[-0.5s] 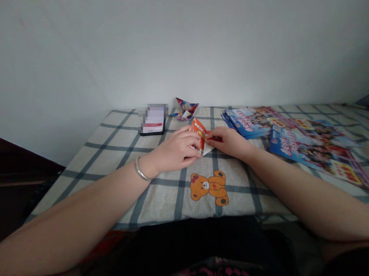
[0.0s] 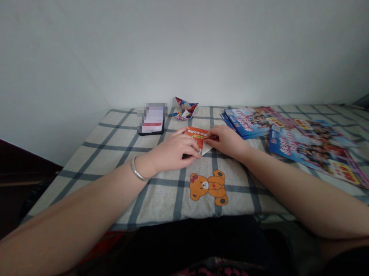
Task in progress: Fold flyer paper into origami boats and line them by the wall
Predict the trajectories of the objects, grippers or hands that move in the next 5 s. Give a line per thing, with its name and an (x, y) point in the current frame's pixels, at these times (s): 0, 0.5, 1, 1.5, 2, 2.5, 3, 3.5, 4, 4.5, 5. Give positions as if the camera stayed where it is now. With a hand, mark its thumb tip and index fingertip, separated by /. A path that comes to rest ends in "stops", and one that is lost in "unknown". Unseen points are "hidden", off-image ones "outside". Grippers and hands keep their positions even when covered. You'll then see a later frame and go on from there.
left hand: (194, 157)/(200, 161) (196, 156)/(204, 157) (197, 156)/(200, 159) (194, 156)/(202, 158) (194, 157)/(201, 161) (195, 156)/(200, 159) (197, 155)/(204, 156) (196, 150)/(202, 150) (195, 150)/(200, 152) (193, 153)/(197, 155) (196, 154)/(203, 148)

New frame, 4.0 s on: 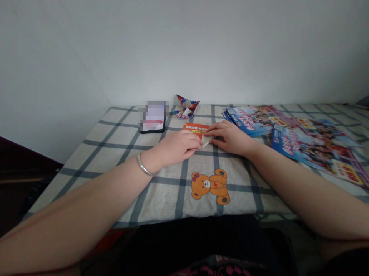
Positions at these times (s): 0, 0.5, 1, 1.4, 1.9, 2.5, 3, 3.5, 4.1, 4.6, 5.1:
partly folded flyer paper: (201, 133) (201, 134) (201, 133) (202, 133) (203, 134) (203, 134) (203, 134) (203, 134) (201, 136) (200, 135) (199, 126)
left hand: (196, 148)/(201, 151) (194, 151)/(198, 154) (197, 152)/(204, 147) (197, 152)/(200, 150) (197, 156)/(200, 152) (197, 155)/(200, 152) (197, 154)/(201, 152) (196, 155)/(199, 154) (195, 148)/(198, 148) (196, 146)/(194, 144) (191, 135)/(187, 124)
right hand: (210, 141)/(203, 137) (210, 141)/(203, 137) (210, 141)/(203, 137) (210, 146)/(204, 146) (211, 147)/(205, 149) (212, 144)/(210, 146) (226, 133)/(227, 137) (219, 135)/(224, 130) (217, 136)/(215, 138) (208, 141)/(208, 139) (211, 139)/(206, 121)

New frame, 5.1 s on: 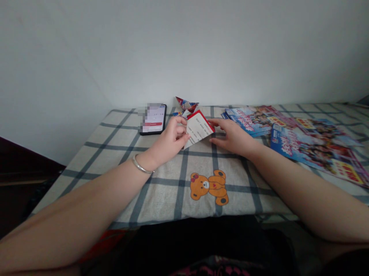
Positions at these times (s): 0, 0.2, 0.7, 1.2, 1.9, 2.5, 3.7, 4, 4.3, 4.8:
partly folded flyer paper: (198, 127) (196, 128) (196, 130) (197, 129) (202, 135) (199, 135) (202, 140) stops
left hand: (190, 136)/(187, 126) (193, 135)/(184, 112) (192, 135)/(182, 116) (191, 135)/(184, 117) (191, 140)/(199, 133) (196, 150)/(199, 146) (196, 158)/(206, 160) (196, 158)/(206, 161) (196, 156)/(204, 155) (196, 156)/(202, 159)
right hand: (211, 140)/(206, 122) (211, 139)/(206, 122) (209, 141)/(203, 121) (210, 133)/(205, 130) (215, 136)/(219, 113) (217, 137)/(212, 138) (216, 144)/(215, 146) (214, 143)/(213, 144) (211, 138)/(213, 140) (209, 139)/(211, 141)

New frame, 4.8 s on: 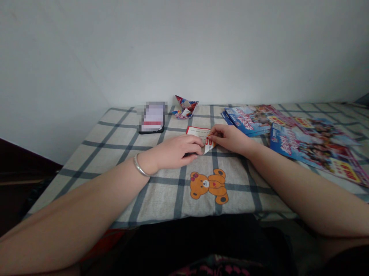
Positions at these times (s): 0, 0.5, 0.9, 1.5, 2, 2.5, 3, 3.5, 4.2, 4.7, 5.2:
left hand: (196, 155)/(202, 158) (196, 156)/(202, 159) (196, 156)/(207, 154) (195, 155)/(206, 157) (197, 153)/(204, 150) (194, 149)/(202, 147) (196, 155)/(202, 150) (198, 158)/(201, 149) (200, 162)/(199, 150) (196, 156)/(200, 149) (196, 156)/(200, 149)
right hand: (208, 138)/(210, 140) (209, 139)/(212, 140) (209, 138)/(212, 139) (209, 138)/(211, 138) (210, 141)/(204, 137) (209, 138)/(201, 137) (209, 138)/(201, 136) (209, 138)/(201, 136) (213, 146)/(204, 147) (221, 137)/(213, 136) (218, 134)/(216, 133)

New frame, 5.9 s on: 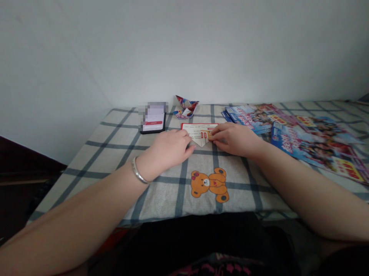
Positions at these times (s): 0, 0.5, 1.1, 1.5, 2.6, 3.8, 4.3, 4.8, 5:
partly folded flyer paper: (201, 133) (201, 133) (202, 133) (198, 135) (197, 135) (195, 132) (200, 144) stops
left hand: (194, 146)/(188, 142) (194, 144)/(185, 138) (198, 149)/(201, 133) (197, 148)/(198, 141) (194, 147)/(199, 140) (190, 141)/(192, 142) (189, 140)/(192, 143) (184, 136)/(192, 141) (184, 139)/(192, 141)
right hand: (215, 141)/(209, 142) (219, 133)/(219, 134) (218, 132)/(218, 131) (212, 140)/(210, 143) (211, 141)/(205, 136) (216, 139)/(201, 137) (217, 143)/(203, 140) (211, 152)/(205, 149) (210, 152)/(206, 149)

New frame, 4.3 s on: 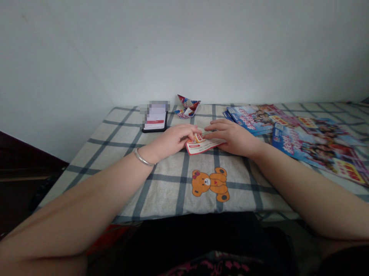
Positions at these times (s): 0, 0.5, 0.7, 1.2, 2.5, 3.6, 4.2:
left hand: (191, 139)/(193, 143) (185, 136)/(193, 140) (185, 138)/(193, 140) (200, 154)/(199, 144) (197, 145)/(197, 142) (195, 137)/(195, 138) (197, 143)/(202, 141)
right hand: (217, 143)/(204, 139) (212, 152)/(206, 149) (211, 152)/(207, 149) (211, 151)/(207, 148) (210, 143)/(207, 144) (208, 136)/(209, 139) (210, 134)/(211, 134)

